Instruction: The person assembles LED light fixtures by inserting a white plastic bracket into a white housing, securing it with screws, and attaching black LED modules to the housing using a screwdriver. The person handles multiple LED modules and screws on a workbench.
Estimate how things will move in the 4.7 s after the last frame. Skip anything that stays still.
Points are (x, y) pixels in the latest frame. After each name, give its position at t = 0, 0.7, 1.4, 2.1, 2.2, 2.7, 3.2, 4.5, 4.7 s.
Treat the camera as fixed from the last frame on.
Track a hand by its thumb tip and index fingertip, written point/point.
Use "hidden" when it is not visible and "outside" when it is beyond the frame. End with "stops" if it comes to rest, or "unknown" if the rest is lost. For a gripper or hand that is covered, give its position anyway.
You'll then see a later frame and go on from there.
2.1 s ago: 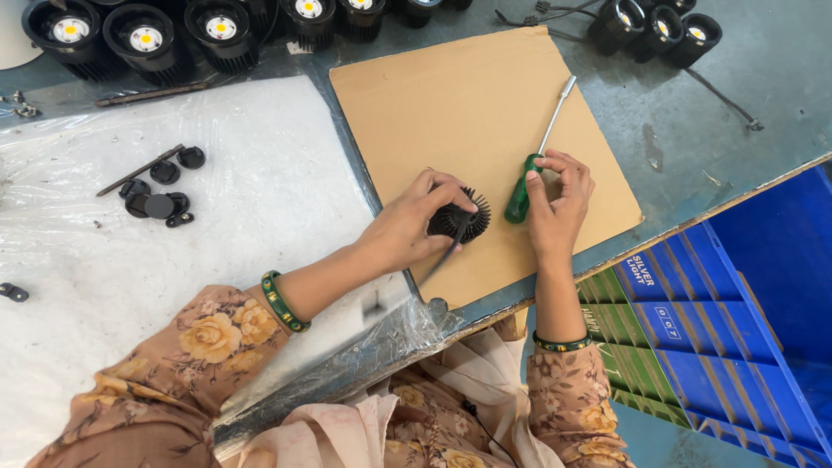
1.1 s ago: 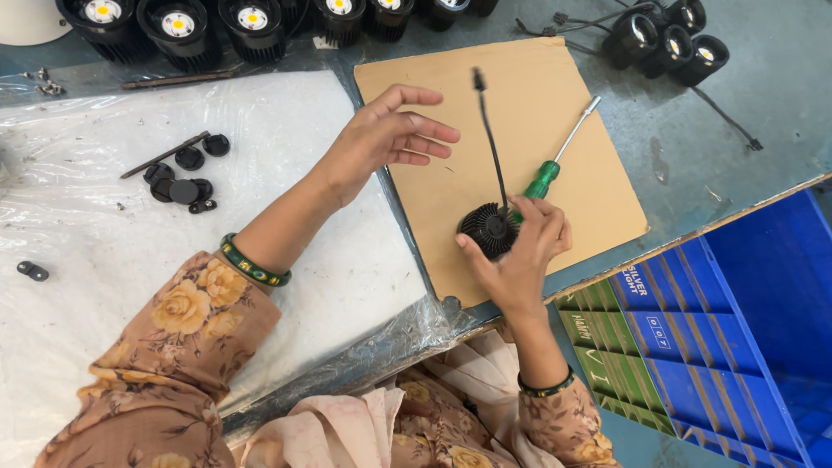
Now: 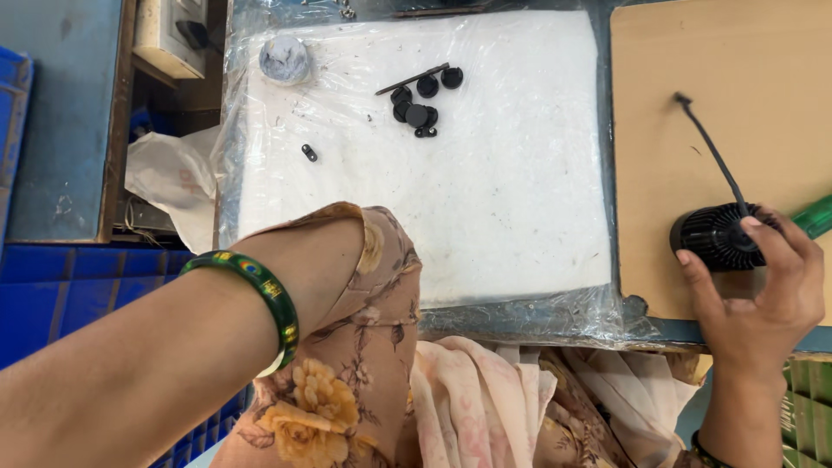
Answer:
black finned LED module with cable: (722, 238) (709, 240) (702, 237) stops
round black plastic cap: (416, 116) (416, 116) (416, 116) (404, 111) (392, 107) (573, 203) hidden (484, 250) (501, 247)
left hand: (413, 279)/(488, 166) outside/(411, 405) (338, 412)/(416, 349) (400, 119)/(405, 92) (395, 120)/(401, 95) (571, 207)/(592, 198) (524, 215)/(540, 212) (484, 267)/(506, 245) (506, 266)/(526, 245)
right hand: (686, 258)/(750, 239) (670, 264)/(719, 247) (671, 259)/(720, 247) (664, 257)/(721, 234) (661, 257)/(720, 232) (650, 263)/(719, 230) (650, 263)/(720, 231) (655, 260)/(735, 248) (664, 264)/(763, 242)

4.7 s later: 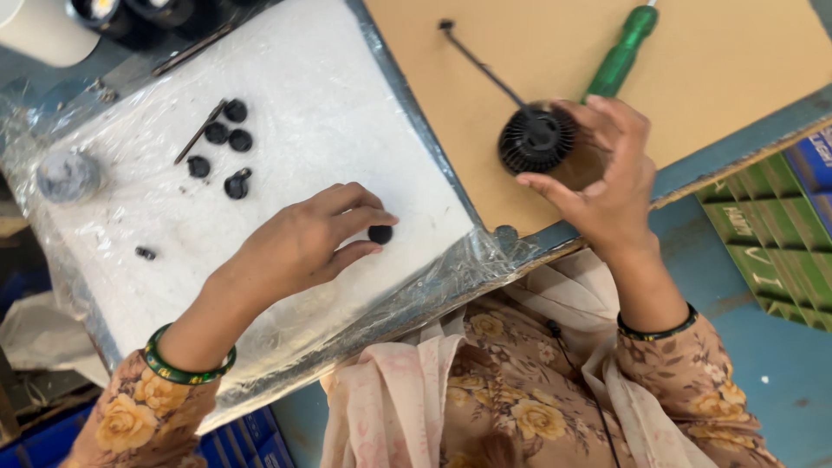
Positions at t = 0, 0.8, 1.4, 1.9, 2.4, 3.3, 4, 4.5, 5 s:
black finned LED module with cable: (537, 139) (528, 148) (527, 150) (524, 152) (528, 145) (507, 163) (484, 170) (486, 175) (491, 174)
green-handled screwdriver: (645, 17) (645, 17) (645, 17) (645, 17) (645, 17) (645, 17) (631, 2) (708, 39) (699, 66)
round black plastic cap: (380, 233) (520, 140) (520, 136) (514, 139) (521, 134) (505, 169) (483, 164) (475, 169) (476, 174)
left hand: (383, 252)/(392, 222) (514, 152)/(541, 120) (513, 149)/(536, 123) (505, 156)/(524, 126) (511, 149)/(532, 117) (511, 205)/(509, 142) (491, 180)/(482, 159) (470, 184)/(468, 162) (470, 187)/(471, 167)
right hand: (518, 175)/(584, 113) (505, 192)/(553, 119) (503, 192)/(554, 117) (502, 193)/(553, 119) (509, 183)/(531, 145) (525, 188)/(527, 160) (593, 17)/outside (710, 41)/(707, 23) (690, 55)/(688, 53)

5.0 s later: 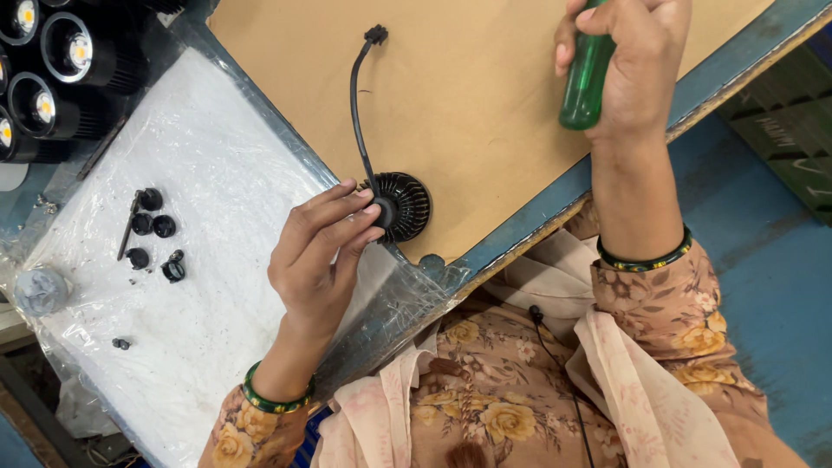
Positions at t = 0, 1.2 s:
green-handled screwdriver: (595, 32) (518, 177)
round black plastic cap: (382, 211) (397, 199)
left hand: (382, 223)/(371, 208) (398, 217)/(390, 204)
right hand: (596, 12)/(592, 12) (719, 109)/(563, 147)

